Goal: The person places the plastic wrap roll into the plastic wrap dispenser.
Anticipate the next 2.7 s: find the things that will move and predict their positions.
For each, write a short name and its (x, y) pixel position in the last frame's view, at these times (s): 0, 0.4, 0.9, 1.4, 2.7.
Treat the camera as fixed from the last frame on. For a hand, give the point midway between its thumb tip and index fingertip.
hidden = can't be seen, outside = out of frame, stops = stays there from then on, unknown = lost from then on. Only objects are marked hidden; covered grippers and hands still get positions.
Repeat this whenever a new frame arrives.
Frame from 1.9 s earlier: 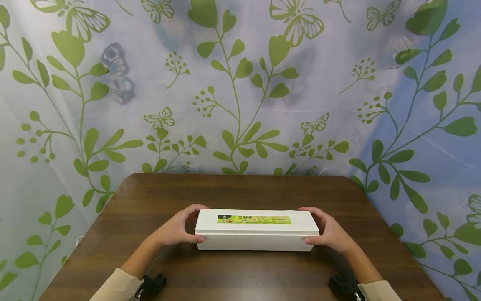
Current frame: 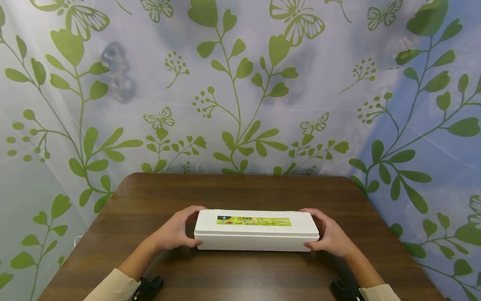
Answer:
left hand: (208, 228) (209, 228) (208, 226) (206, 217) (207, 221)

